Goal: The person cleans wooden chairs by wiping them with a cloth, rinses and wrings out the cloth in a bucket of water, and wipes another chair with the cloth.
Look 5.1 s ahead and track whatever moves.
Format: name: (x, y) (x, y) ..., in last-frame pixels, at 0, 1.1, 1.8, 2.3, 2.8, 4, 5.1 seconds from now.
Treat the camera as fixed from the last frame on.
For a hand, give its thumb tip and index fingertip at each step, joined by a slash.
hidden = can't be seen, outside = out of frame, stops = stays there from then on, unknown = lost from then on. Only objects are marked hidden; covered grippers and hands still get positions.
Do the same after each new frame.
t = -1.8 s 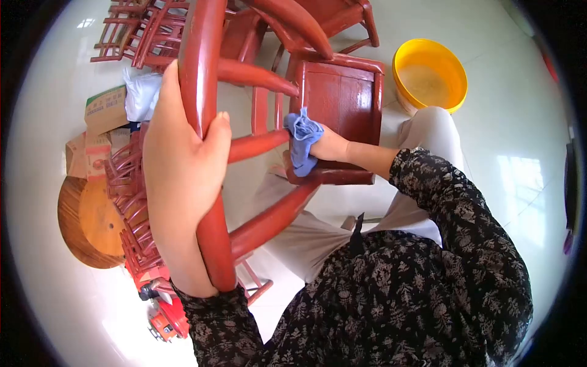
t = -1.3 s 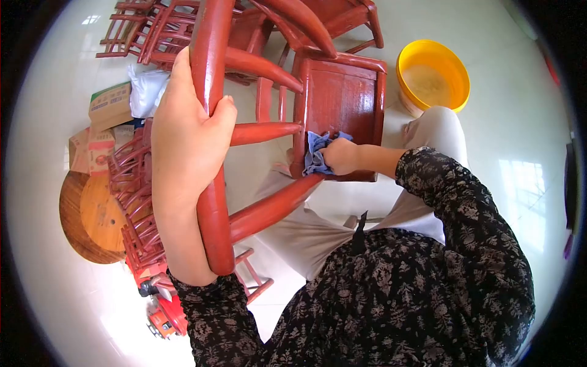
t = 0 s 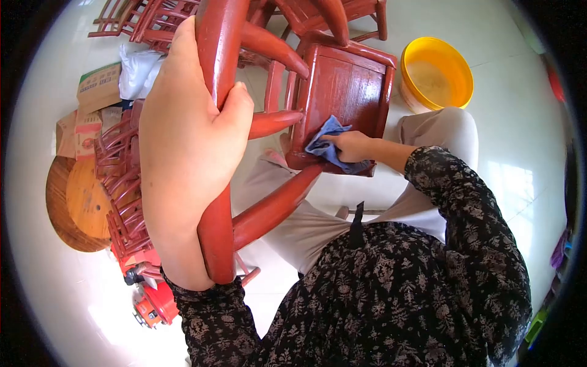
blue cloth: (330, 142) (323, 147) (352, 112) (339, 89) (321, 83) (193, 103) (236, 5)
red wooden chair: (310, 106) (340, 89) (310, 101) (315, 105) (292, 115) (295, 147) (313, 105)
left hand: (230, 85)/(200, 26) (232, 87)/(205, 17) (181, 141)/(150, 84) (197, 186)/(145, 125) (204, 115)/(157, 72) (252, 61)/(282, 36) (324, 38)/(307, 13)
right hand: (339, 154)/(321, 140) (322, 156)/(310, 140) (361, 104)/(359, 101) (349, 97)/(347, 85) (341, 73)/(333, 64) (212, 113)/(206, 99) unknown

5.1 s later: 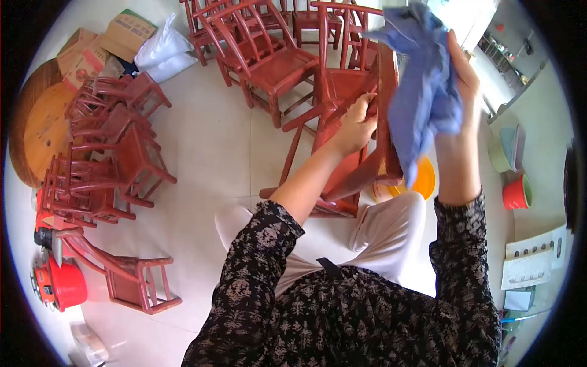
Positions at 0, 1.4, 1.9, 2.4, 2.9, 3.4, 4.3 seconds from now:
blue cloth: (420, 83) (341, 156) (353, 133) (371, 127) (377, 129) (399, 122) (407, 116)
red wooden chair: (347, 156) (375, 121) (394, 119) (401, 122) (405, 126) (411, 122) (407, 126)
left hand: (381, 115)/(378, 95) (339, 150)/(338, 142) (349, 128)/(350, 133) (368, 126)/(366, 120) (375, 128)/(377, 122) (400, 134)/(403, 129) (400, 113)/(399, 112)
right hand: (451, 44)/(431, 36) (447, 115)/(431, 101) (458, 115)/(443, 111) (460, 118)/(443, 111) (456, 116)/(440, 110) (455, 116)/(439, 109) (451, 114)/(439, 110)

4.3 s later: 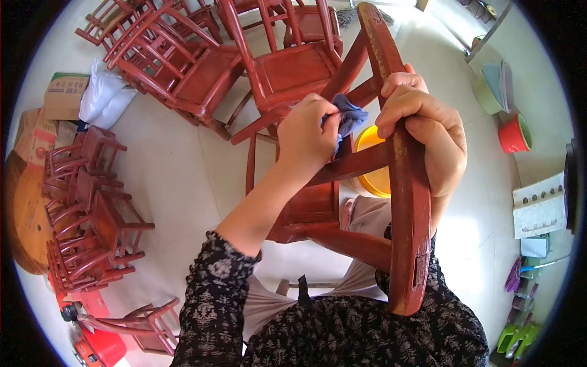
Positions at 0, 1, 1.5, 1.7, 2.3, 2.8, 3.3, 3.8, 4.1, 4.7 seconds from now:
blue cloth: (346, 117) (336, 123) (321, 145) (334, 144) (329, 154) (365, 145) (369, 143) (382, 92) (355, 115) (352, 79)
red wooden chair: (321, 179) (310, 178) (314, 179) (316, 180) (305, 173) (289, 166) (290, 158) (293, 165) (295, 167) (287, 170)
left hand: (333, 116)/(332, 113) (332, 134)/(343, 119) (317, 141)/(321, 137) (327, 142)/(335, 134) (318, 161)/(329, 151) (369, 182)/(381, 162) (374, 188)/(380, 167) (370, 92)/(375, 87) (351, 109)/(344, 103) (356, 113)/(368, 106)
right hand: (414, 124)/(386, 122) (415, 126)/(387, 127) (418, 121)/(392, 123) (416, 123)/(389, 124) (419, 130)/(391, 129) (426, 130)/(399, 131) (432, 121)/(400, 74) (432, 120)/(400, 74) (426, 120)/(395, 76) (429, 118)/(396, 80)

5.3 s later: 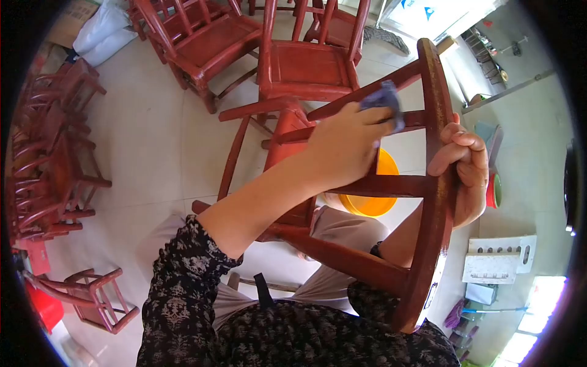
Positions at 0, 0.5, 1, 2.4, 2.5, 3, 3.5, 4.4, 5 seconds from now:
blue cloth: (383, 104) (272, 151) (270, 158) (252, 217) (228, 214) (209, 214) (240, 237) (185, 197) (104, 343)
red wooden chair: (307, 170) (303, 179) (300, 180) (303, 181) (302, 180) (292, 179) (248, 178) (173, 130) (155, 170)
left hand: (373, 139)/(392, 125) (263, 141)/(266, 132) (263, 175)/(277, 163) (253, 239)/(261, 225) (237, 229)/(238, 214) (208, 212)/(203, 210) (231, 212)/(233, 227) (184, 187)/(181, 194) (99, 340)/(97, 338)
right hand: (467, 171)/(455, 134) (467, 154)/(458, 129) (475, 159)/(457, 126) (471, 154)/(461, 126) (468, 160)/(461, 124) (462, 148)/(442, 108) (300, 13)/(271, 16) (141, 54)/(152, 25) (114, 111)/(122, 104)

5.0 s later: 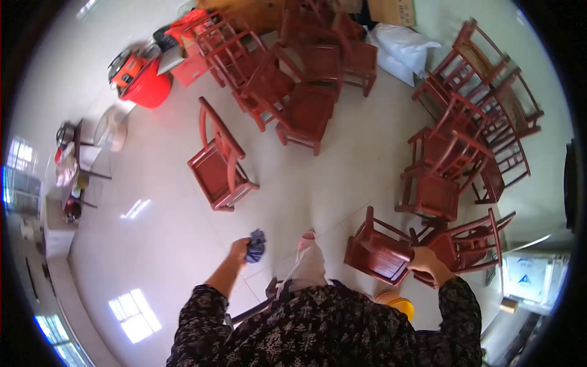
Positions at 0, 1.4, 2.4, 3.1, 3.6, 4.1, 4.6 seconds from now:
blue cloth: (256, 246) (256, 152) (351, 62) (297, 93) hidden hidden hidden
red wooden chair: (381, 252) (408, 124) stops
red wooden chair: (298, 110) (298, 110) (295, 110) (311, 115) (326, 130) (343, 203) (371, 254)
small red wooden chair: (220, 167) (220, 167) (220, 167) (220, 167) (220, 174) (239, 164) (262, 169)
left hand: (249, 238)/(256, 240) (247, 143)/(254, 146) (276, 70)/(263, 67) (279, 82)/(290, 99) (225, 167)/(234, 157) (242, 162)/(252, 158) (263, 175)/(273, 171)
right hand: (409, 267)/(408, 252) (438, 115)/(437, 113) (349, 56)/(347, 62) (283, 87)/(297, 98) (318, 138)/(324, 145) (356, 207)/(358, 214) (377, 272)/(377, 277)

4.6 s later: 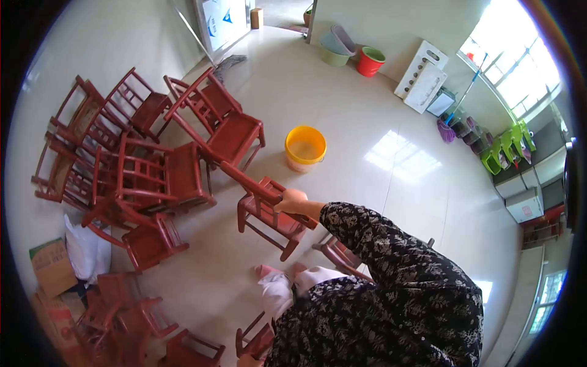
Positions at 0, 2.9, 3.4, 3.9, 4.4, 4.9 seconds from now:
red wooden chair: (269, 206) (263, 189) stops
small red wooden chair: (257, 342) hidden (250, 298) stops

